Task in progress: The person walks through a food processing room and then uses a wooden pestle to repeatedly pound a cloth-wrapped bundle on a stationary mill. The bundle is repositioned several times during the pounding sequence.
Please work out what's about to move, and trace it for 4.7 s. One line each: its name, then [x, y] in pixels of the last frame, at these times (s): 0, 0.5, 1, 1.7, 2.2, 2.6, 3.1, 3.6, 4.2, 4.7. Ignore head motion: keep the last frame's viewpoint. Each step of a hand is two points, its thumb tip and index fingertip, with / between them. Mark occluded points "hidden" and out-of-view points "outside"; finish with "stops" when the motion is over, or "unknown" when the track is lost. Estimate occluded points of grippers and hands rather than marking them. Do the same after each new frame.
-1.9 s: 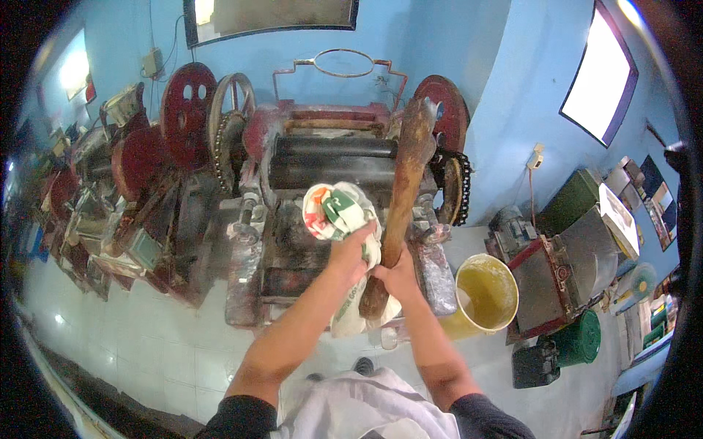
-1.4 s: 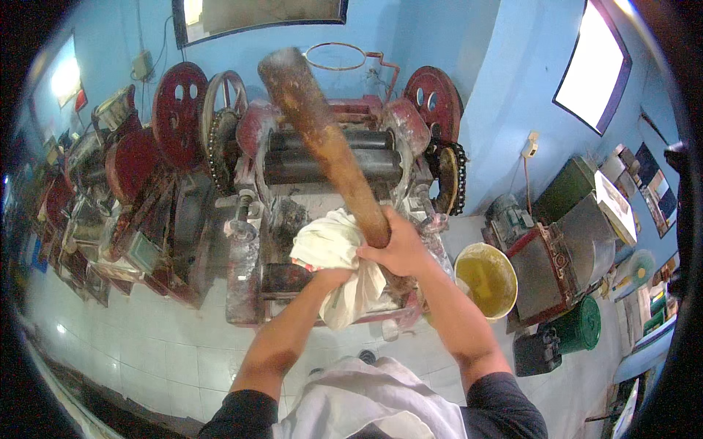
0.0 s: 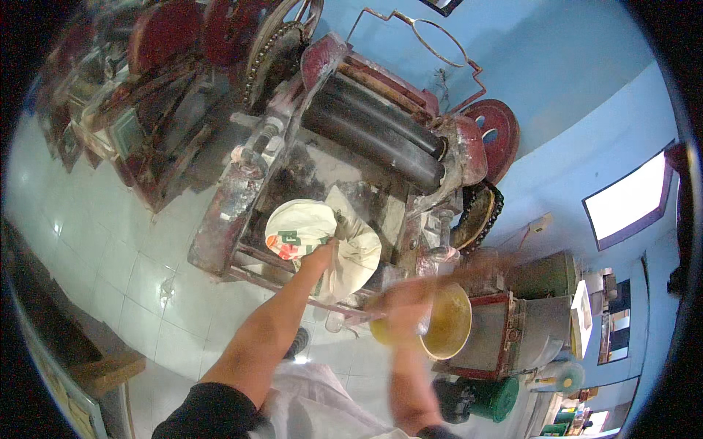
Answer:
long wooden pestle: [450, 281] [571, 320] [519, 277] [413, 303] [578, 369] [471, 265] [385, 291] [355, 310] [602, 343] [345, 283]
white printed cloth flour sack bundle: [327, 244] [326, 251] [329, 245] [350, 203] [336, 256] [328, 251] [321, 250] [331, 255] [320, 233] [300, 239]
left hand: [337, 240]/[329, 239] [335, 263]/[328, 255] [340, 259]/[332, 246] [366, 161]/[360, 169] [338, 245]/[332, 242] [329, 248]/[322, 238] [318, 251]/[314, 238] [336, 243]/[334, 239] [324, 228]/[311, 225] [306, 244]/[299, 234]
right hand: [440, 289]/[450, 280] [480, 281]/[505, 275] [450, 290]/[460, 287] [371, 349]/[388, 332] [536, 334]/[538, 311] [413, 314]/[442, 304] [354, 331]/[367, 320] [338, 357]/[351, 349] [577, 325]/[593, 316] [328, 334]/[344, 320]

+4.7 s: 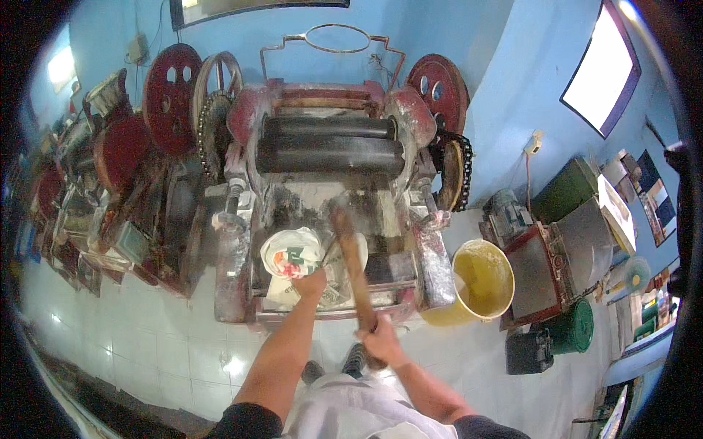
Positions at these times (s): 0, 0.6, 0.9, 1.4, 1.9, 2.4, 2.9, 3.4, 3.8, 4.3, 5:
long wooden pestle: [358, 285] [361, 289] [549, 216] [437, 218] [400, 276] [628, 275] [461, 189] [405, 257] [383, 301] [420, 269] [363, 304]
white printed cloth flour sack bundle: [312, 264] [319, 267] [320, 267] [317, 268] [322, 241] [324, 268] [335, 270] [332, 271] [329, 269] [349, 228] [322, 264]
left hand: [318, 267]/[310, 260] [329, 276]/[323, 269] [316, 288]/[316, 279] [319, 284]/[313, 279] [332, 219]/[336, 220] [325, 267]/[316, 260] [320, 268]/[312, 265] [324, 275]/[318, 274] [328, 270]/[314, 253] [346, 191]/[342, 204] [319, 266]/[312, 264]
right hand: [360, 336]/[372, 319] [365, 335]/[377, 320] [429, 240]/[448, 228] [389, 296]/[409, 277] [399, 333]/[410, 321] [562, 274]/[575, 240] [398, 279]/[430, 250] [393, 318]/[405, 300] [377, 344]/[386, 333] [411, 325]/[422, 311] [363, 345]/[371, 337]

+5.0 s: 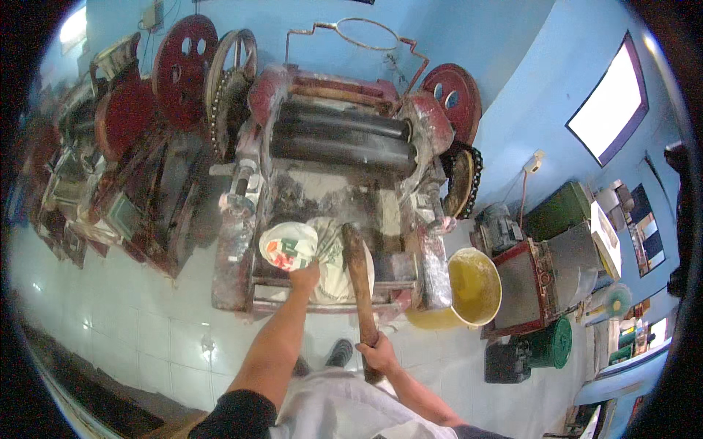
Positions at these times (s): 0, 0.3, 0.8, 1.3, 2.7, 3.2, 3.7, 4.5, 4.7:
long wooden pestle: [362, 301] [516, 186] [407, 235] [363, 304] [573, 258] [473, 197] [405, 254] [412, 277] [513, 233]
white printed cloth flour sack bundle: [321, 257] [320, 257] [327, 256] [322, 254] [331, 263] [333, 258] [333, 259] [350, 227] [366, 231]
left hand: [319, 258]/[311, 256] [317, 262]/[310, 253] [315, 258]/[309, 249] [315, 242]/[309, 238] [329, 277]/[319, 269] [328, 274]/[320, 267] [321, 288]/[320, 274] [331, 200]/[343, 197] [350, 218]/[363, 211]
right hand: [361, 342]/[368, 334] [425, 272]/[443, 256] [395, 308]/[408, 298] [366, 352]/[374, 343] [459, 249]/[484, 229] [426, 279]/[441, 266] [393, 310]/[404, 295] [399, 331]/[406, 319] [456, 298]/[473, 280]

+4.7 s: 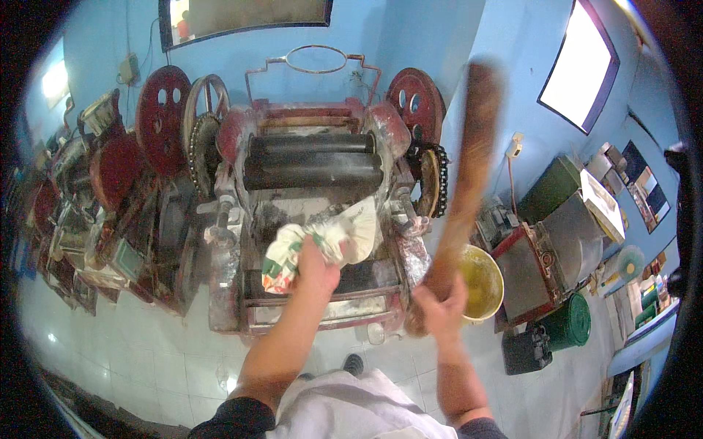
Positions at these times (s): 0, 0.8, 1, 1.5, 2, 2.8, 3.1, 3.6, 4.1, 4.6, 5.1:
long wooden pestle: [462, 214] [380, 259] [529, 200] [357, 307] [353, 311] [553, 272] [352, 278] [355, 318] [490, 197] [349, 308] [431, 218]
white printed cloth flour sack bundle: [325, 244] [321, 271] [315, 276] [310, 275] [305, 269] [312, 285] [302, 289] [303, 291] [311, 277] [314, 292] [324, 278]
left hand: [307, 234]/[320, 226] [318, 292]/[312, 295] [319, 309]/[314, 308] [303, 293]/[278, 272] [291, 280]/[287, 281] [282, 284]/[295, 279] [286, 288]/[294, 286] [295, 288]/[289, 288] [309, 306]/[300, 285] [311, 306]/[297, 291] [314, 281]/[287, 263]
right hand: [416, 291]/[431, 270] [376, 315]/[385, 301] [419, 238]/[434, 226] [359, 352]/[369, 342] [354, 356]/[362, 345] [447, 271]/[469, 252] [359, 322]/[369, 310] [359, 350]/[368, 341] [430, 266]/[445, 248] [352, 342]/[359, 336] [376, 297]/[392, 281]

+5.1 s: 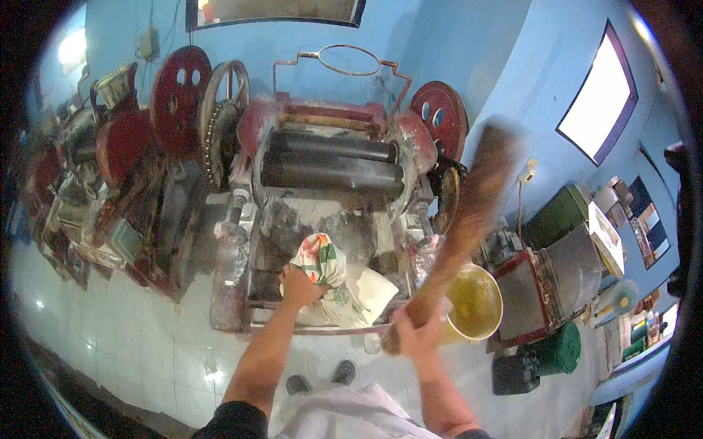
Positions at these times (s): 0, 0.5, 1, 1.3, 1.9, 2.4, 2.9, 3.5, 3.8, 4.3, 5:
long wooden pestle: [459, 241] [362, 313] [403, 301] [527, 213] [370, 292] [355, 236] [325, 255] [551, 205] [556, 262] [388, 278] [522, 273]
white printed cloth flour sack bundle: [338, 285] [332, 289] [346, 247] [334, 232] [324, 270] [329, 299] [318, 295] [323, 278] stops
left hand: [327, 287]/[302, 266] [349, 322]/[319, 291] [330, 246]/[329, 241] [326, 208]/[322, 207] [322, 263]/[314, 261] [352, 271]/[345, 272] [348, 326]/[345, 302] [314, 267]/[301, 261] [316, 277]/[299, 278] [308, 261]/[310, 263] [316, 275]/[307, 270]
right hand: [395, 313]/[413, 299] [361, 344]/[368, 341] [391, 349]/[396, 337] [461, 280]/[481, 264] [361, 335]/[373, 322] [343, 296]/[355, 272] [331, 310]/[342, 285] [468, 246]/[499, 227] [451, 268]/[465, 258] [376, 325]/[383, 309] [414, 289]/[432, 274]

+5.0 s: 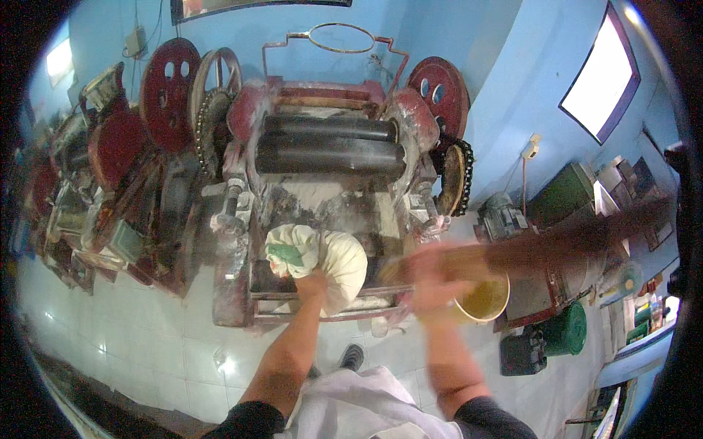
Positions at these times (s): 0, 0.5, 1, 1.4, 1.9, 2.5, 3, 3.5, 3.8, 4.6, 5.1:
long wooden pestle: [527, 255] [424, 207] [351, 304] [358, 305] [587, 264] [431, 247] [370, 310] [382, 319] [461, 240] [356, 284] [355, 297]
white printed cloth flour sack bundle: [323, 262] [312, 266] [300, 267] [311, 264] [325, 256] [320, 267] [314, 274] [348, 236] [309, 258] [313, 277] [312, 279]
left hand: [313, 263]/[303, 257] [302, 265]/[296, 263] [298, 263]/[290, 259] [294, 258]/[285, 254] [315, 250]/[308, 242] [304, 275]/[297, 273] [303, 268]/[295, 265] [334, 259]/[323, 230] [308, 284]/[285, 273] [313, 310]/[294, 290] [315, 309]/[304, 292]
right hand: [414, 276]/[432, 258] [382, 274]/[395, 258] [352, 343]/[351, 336] [354, 358]/[359, 346] [481, 277]/[520, 256] [400, 321]/[415, 300] [367, 356]/[376, 344] [373, 361]/[380, 346] [419, 321]/[439, 297] [367, 342]/[384, 323] [359, 349]/[366, 338]

